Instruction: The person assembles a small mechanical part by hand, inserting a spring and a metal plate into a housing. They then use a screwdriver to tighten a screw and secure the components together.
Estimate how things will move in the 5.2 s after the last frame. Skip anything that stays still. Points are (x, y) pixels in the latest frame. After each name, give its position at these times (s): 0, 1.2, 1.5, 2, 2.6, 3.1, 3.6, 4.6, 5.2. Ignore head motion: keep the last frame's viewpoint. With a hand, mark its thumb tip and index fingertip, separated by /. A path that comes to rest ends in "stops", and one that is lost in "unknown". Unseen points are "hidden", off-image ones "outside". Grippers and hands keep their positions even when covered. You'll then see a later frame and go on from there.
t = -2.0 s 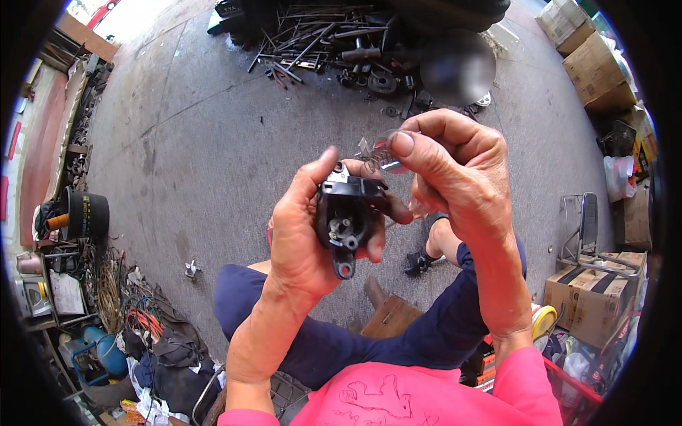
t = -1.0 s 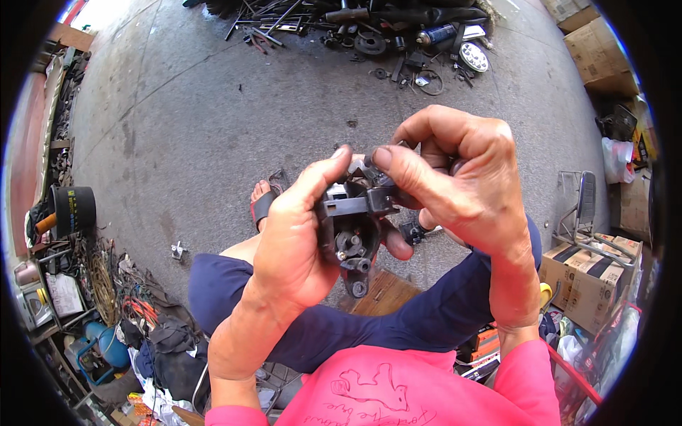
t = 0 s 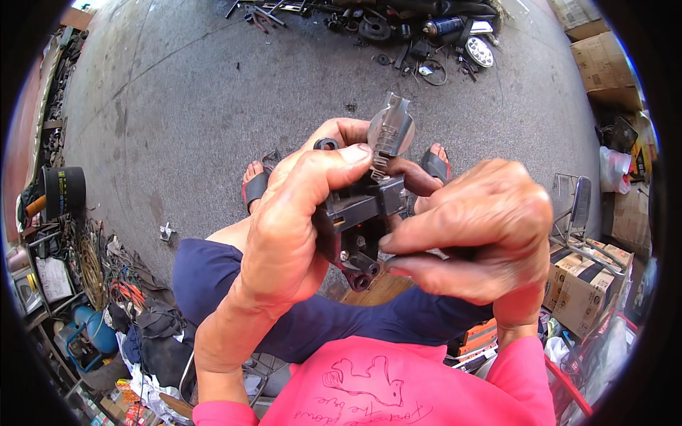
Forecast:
black plastic housing: (357, 224) (352, 222) (353, 226) (352, 228) (355, 234) (349, 234) (350, 215) (354, 225) (361, 240)
small coil spring: (382, 158) (380, 165) (376, 174) (375, 177) (423, 167) (474, 157) (372, 217) (361, 227) (361, 252)
silver metal plate with bracket: (391, 128) (382, 149) (379, 157) (375, 154) (387, 164) (380, 162) (370, 147) (381, 152) (397, 170)
red-handled screwdriver: hidden hidden hidden hidden (497, 136) (452, 182) hidden hidden hidden
left hand: (347, 146)/(385, 134) (351, 145)/(397, 166) (350, 155)/(389, 175) (354, 170)/(376, 168) (362, 175)/(382, 184) (342, 163)/(379, 170) (340, 139)/(372, 163) (346, 146)/(382, 171) (350, 156)/(409, 188)
right hand: (402, 263)/(402, 245) (404, 149)/(397, 137) (398, 175)/(384, 156) (408, 185)/(394, 162) (412, 199)/(403, 187) (475, 180)/(461, 144) (392, 228)/(384, 202) (407, 240)/(394, 206) (433, 132)/(426, 116)

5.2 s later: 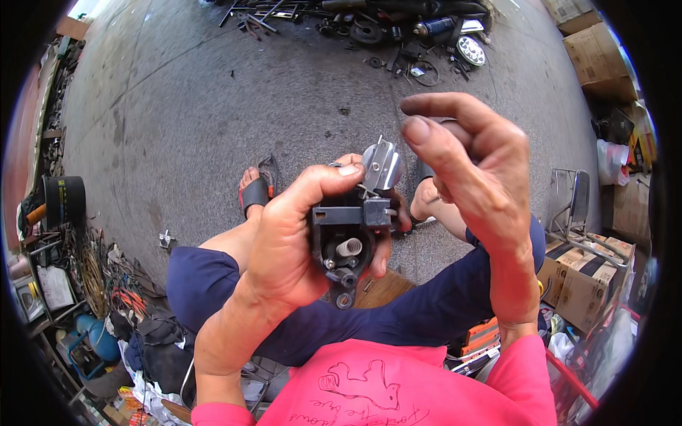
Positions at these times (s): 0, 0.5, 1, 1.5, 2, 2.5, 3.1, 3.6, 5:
black plastic housing: (347, 236) (344, 232) (345, 211) (339, 208) (340, 209) (339, 201) (343, 150) (347, 129) (359, 169)
small coil spring: (348, 248) (341, 237) (350, 213) (342, 210) (345, 220) (345, 192) (345, 152) (346, 128) (364, 163)
silver metal plate with bracket: (380, 166) (376, 166) (395, 154) (391, 156) (367, 201) (365, 211) (436, 108) (421, 76) (372, 102)
left hand: (333, 154)/(395, 184) (332, 150)/(394, 193) (309, 130)/(370, 163) (289, 132)/(358, 156) (292, 127)/(355, 157) (268, 128)/(362, 156) (276, 103)/(346, 87) (274, 90)/(348, 86) (301, 108)/(364, 107)
right hand: (414, 126)/(409, 112) (386, 147)/(386, 150) (421, 162)/(427, 132) (415, 155)/(420, 128) (390, 213)/(401, 183) (392, 230)/(398, 199) (456, 136)/(488, 88) (443, 103)/(462, 60) (397, 126)/(408, 92)

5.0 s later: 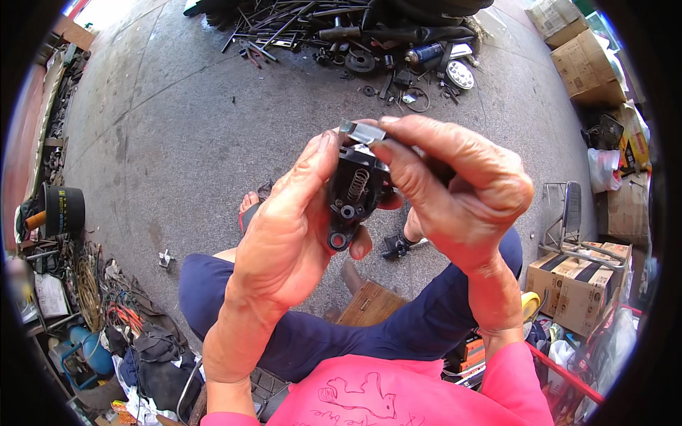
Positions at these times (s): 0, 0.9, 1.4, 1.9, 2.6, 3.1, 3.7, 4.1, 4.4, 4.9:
black plastic housing: (354, 190) (358, 205) (358, 205) (361, 214) (356, 198) (355, 198) (363, 194) (359, 199) (366, 192) (375, 186)
silver metal plate with bracket: (364, 133) (369, 172) (374, 178) (381, 191) (381, 191) (366, 202) (413, 155) (396, 176) (394, 155) (403, 133)
left hand: (306, 138)/(358, 136) (326, 156)/(358, 125) (339, 163)/(368, 129) (351, 175)/(379, 139) (314, 139)/(371, 130) (309, 131)/(372, 128) (356, 170)/(370, 138) (361, 176)/(366, 145) (369, 187)/(372, 149) (369, 169)/(375, 131)
right hand: (385, 152)/(393, 124) (391, 216)/(388, 141) (394, 230)/(391, 148) (392, 239)/(382, 152) (383, 230)/(391, 149) (378, 239)/(374, 169) (409, 205)/(423, 113) (410, 221)/(402, 137) (428, 158)/(393, 149) (445, 118)/(411, 152)

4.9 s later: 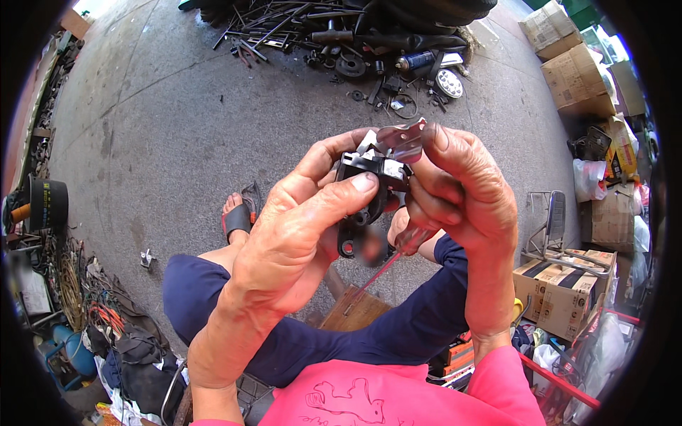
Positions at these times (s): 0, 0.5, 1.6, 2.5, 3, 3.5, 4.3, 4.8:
silver metal plate with bracket: (401, 140) (389, 173) (401, 176) (381, 197) (383, 214) (378, 221) (384, 228) (370, 219)
red-handled screwdriver: (401, 250) hidden hidden hidden hidden hidden (445, 174) (468, 174)
left hand: (363, 175)/(369, 136) (373, 182)/(382, 129) (365, 189)/(375, 131) (369, 189)/(370, 126) (369, 194)/(369, 129) (371, 202)/(365, 136) (382, 213)/(380, 136) (369, 211)/(369, 132)
right hand: (444, 127)/(407, 159) (390, 223)/(398, 138) (407, 217)/(413, 134) (385, 235)/(394, 153) (397, 248)/(388, 163) (391, 259)/(390, 181) (399, 255)/(399, 188) (386, 255)/(386, 186)

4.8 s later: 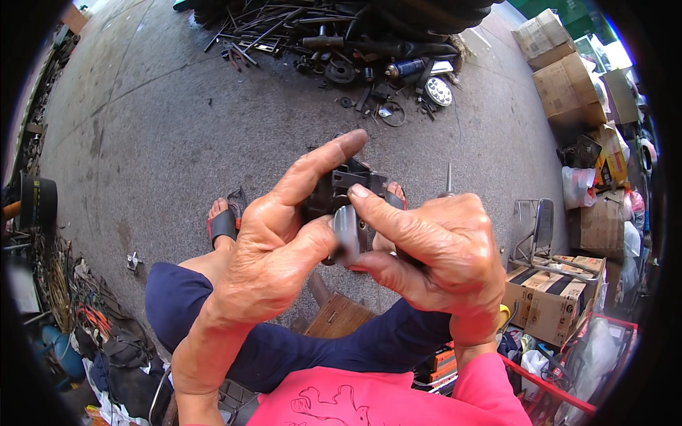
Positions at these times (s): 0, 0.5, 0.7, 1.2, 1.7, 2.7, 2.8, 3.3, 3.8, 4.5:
black plastic housing: (343, 198) (325, 181) (318, 172) (306, 169) (310, 173) (311, 175) (312, 175) (315, 176) (311, 169) (299, 171)
silver metal plate with bracket: (348, 232) (320, 208) (320, 205) (309, 199) (321, 191) (327, 190) (328, 190) (330, 188) (329, 182) (319, 192)
red-handled screwdriver: (449, 187) (441, 186) (439, 188) (435, 194) (439, 194) (446, 195) (447, 195) (453, 195) (449, 189) hidden
left hand: (347, 223)/(349, 143) (340, 226)/(330, 130) (325, 221)/(311, 118) (313, 212)/(299, 124) (299, 206)/(305, 119) (327, 205)/(300, 124) (327, 205)/(299, 125) (319, 198)/(311, 134) (310, 195)/(304, 128) (306, 201)/(290, 128)
right hand: (365, 267)/(363, 199) (351, 259)/(346, 200) (344, 256)/(352, 202) (330, 250)/(333, 194) (330, 227)/(344, 184) (347, 233)/(357, 174) (349, 234)/(359, 175) (345, 233)/(358, 184) (341, 228)/(355, 172) (332, 225)/(342, 183)

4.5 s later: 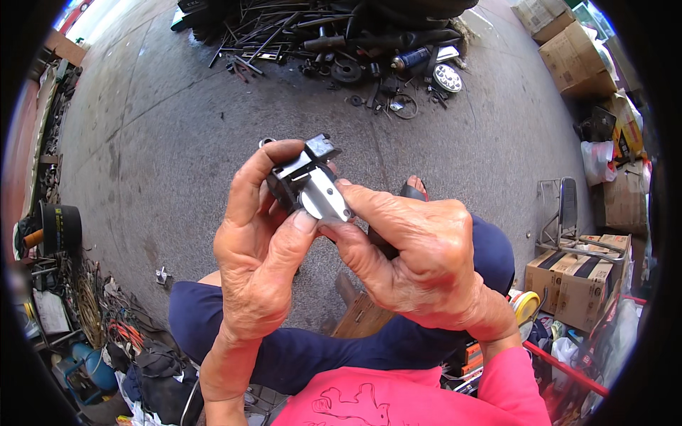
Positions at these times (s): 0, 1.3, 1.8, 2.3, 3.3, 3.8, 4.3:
black plastic housing: (300, 181) (293, 183) (287, 184) (268, 175) (271, 174) (291, 169) (287, 166)
silver metal plate with bracket: (323, 199) (328, 220) (303, 217) (296, 216) (290, 196) (312, 194) (308, 183)
left hand: (309, 209)/(288, 139) (300, 244)/(269, 159) (299, 246)/(272, 164) (289, 241)/(248, 162) (287, 219)/(250, 127) (283, 207)/(289, 126) (260, 176)/(298, 127)
right hand: (340, 230)/(344, 188) (343, 243)/(347, 195) (335, 246)/(326, 208) (321, 249)/(321, 205) (328, 225)/(309, 189) (334, 220)/(337, 186) (330, 206)/(332, 168)

